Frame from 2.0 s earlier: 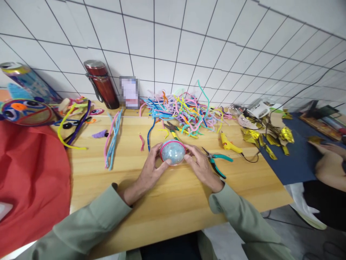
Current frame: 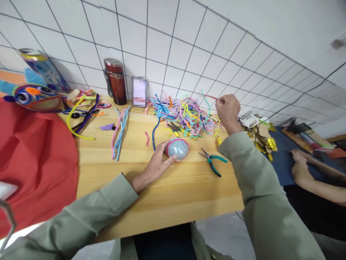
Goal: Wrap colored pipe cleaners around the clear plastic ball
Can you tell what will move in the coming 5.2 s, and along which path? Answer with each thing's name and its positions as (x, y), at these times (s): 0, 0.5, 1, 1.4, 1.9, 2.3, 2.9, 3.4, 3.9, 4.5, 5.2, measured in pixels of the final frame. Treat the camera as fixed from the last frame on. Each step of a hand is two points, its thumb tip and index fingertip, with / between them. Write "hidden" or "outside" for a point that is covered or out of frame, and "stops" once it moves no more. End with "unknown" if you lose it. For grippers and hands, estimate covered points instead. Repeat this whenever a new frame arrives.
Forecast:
red pipe cleaner: (211, 97) (192, 145) (184, 153) (184, 154) (182, 159) (187, 171) (182, 174) (182, 172) (183, 171) (184, 167) (185, 168)
left hand: (176, 156)/(172, 143) (178, 157)/(173, 142) (179, 158)/(174, 142) (179, 158)/(174, 142) (181, 164)/(175, 144) (183, 171)/(182, 169) (186, 178)/(185, 174) (182, 174)/(183, 173) (183, 174)/(181, 173) (181, 169)/(182, 169) (179, 170)/(181, 169)
right hand: (222, 100)/(220, 102) (203, 147)/(203, 151) (195, 158)/(193, 159) (194, 158)/(192, 159) (194, 163)/(191, 164) (194, 175)/(192, 177) (188, 174)/(185, 174) (186, 173)/(183, 172) (188, 168)/(187, 172) stops

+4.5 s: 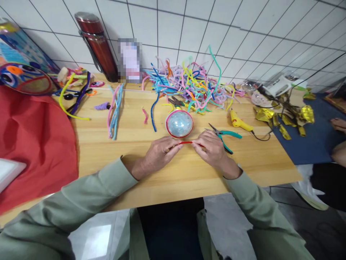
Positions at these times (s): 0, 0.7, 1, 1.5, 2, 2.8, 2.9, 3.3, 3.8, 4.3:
red pipe cleaner: (186, 143) (187, 144) (187, 146) (187, 146) (191, 145) (189, 146) (188, 146) (188, 140) (183, 126) (180, 122)
left hand: (182, 145)/(184, 145) (181, 146)/(183, 146) (182, 148)/(184, 147) (182, 147)/(184, 147) (183, 148)/(182, 151) (183, 150)/(184, 151) (183, 151)/(184, 152) (179, 142)/(179, 143) (169, 126)/(169, 127) (169, 122)/(166, 124)
right hand: (192, 142)/(190, 146) (194, 144)/(191, 148) (191, 146)/(190, 150) (191, 146)/(189, 148) (198, 140)/(196, 143) (195, 143)/(194, 146) (194, 143)/(193, 146) (197, 138)/(196, 141) (201, 126)/(195, 128) (192, 123)/(191, 123)

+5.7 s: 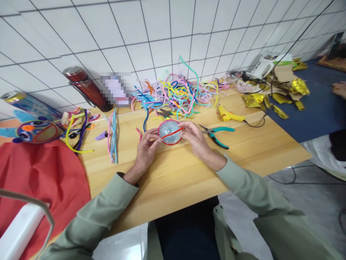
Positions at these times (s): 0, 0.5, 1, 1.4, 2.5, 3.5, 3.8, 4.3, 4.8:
red pipe cleaner: (171, 134) (172, 138) (173, 135) (175, 135) (173, 146) (175, 143) (176, 140) (181, 140) (176, 140)
left hand: (162, 138)/(160, 140) (164, 140)/(162, 141) (163, 138)/(162, 129) (162, 137)/(160, 129) (163, 142)/(162, 129) (165, 143)/(164, 132) (165, 141)/(164, 131) (163, 143)/(159, 131) (162, 141)/(161, 129)
right hand: (178, 133)/(178, 128) (178, 129)/(180, 130) (178, 128)/(181, 123) (180, 127)/(180, 122) (179, 137)/(187, 117) (181, 132)/(183, 123) (182, 128)/(184, 124) (182, 130)/(180, 125) (178, 132)/(179, 128)

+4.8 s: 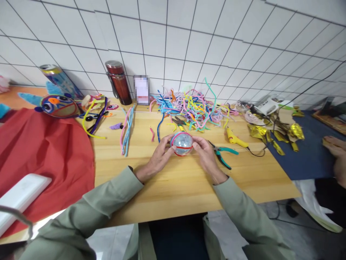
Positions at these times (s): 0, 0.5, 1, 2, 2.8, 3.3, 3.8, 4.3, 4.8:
red pipe cleaner: (183, 148) (182, 153) (203, 158) stops
left hand: (176, 147)/(176, 135) (185, 159)/(177, 135) (181, 153)/(175, 135) (180, 152)/(174, 135) (177, 151)/(172, 136) (176, 151)/(171, 137) (180, 153)/(173, 135) (179, 150)/(173, 134) (179, 150)/(174, 135)
right hand: (192, 142)/(192, 138) (191, 145)/(194, 147) (199, 147)/(199, 145) unknown

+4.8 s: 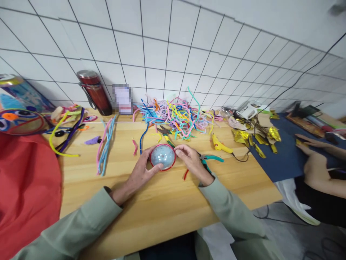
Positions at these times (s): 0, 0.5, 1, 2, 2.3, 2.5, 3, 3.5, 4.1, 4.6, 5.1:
tangled bunch of multicolored pipe cleaners: (174, 118) (174, 118) (173, 119) (175, 118) (174, 118) (176, 116) (173, 119) (169, 117) (177, 103) (174, 106) (170, 117)
right hand: (175, 151)/(174, 152) (194, 107)/(189, 107) (189, 105)/(188, 107) (189, 107)/(191, 105) (190, 102)/(189, 104) (192, 97)/(190, 99) (188, 105)/(186, 107) (170, 125)/(171, 110) (187, 97)/(187, 96) (182, 103)/(180, 99) (176, 118)/(174, 109)

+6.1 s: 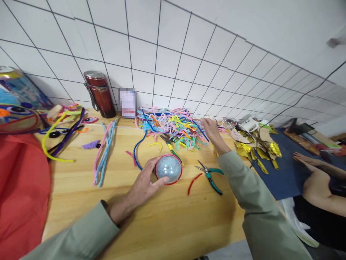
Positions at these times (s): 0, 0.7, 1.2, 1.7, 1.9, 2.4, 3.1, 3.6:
left hand: (166, 176)/(163, 159) (177, 143)/(181, 140) (164, 121)/(167, 121) (161, 119)/(162, 122) (160, 117)/(160, 120) (162, 119)/(161, 122) (172, 133)/(174, 128) (171, 134)/(175, 125)
right hand: (201, 119)/(197, 122) (190, 132)/(188, 130) (192, 122)/(189, 123) (186, 128)/(186, 128) (190, 120)/(193, 127) (193, 118)/(195, 123) (199, 118)/(197, 120) (189, 121)/(191, 114)

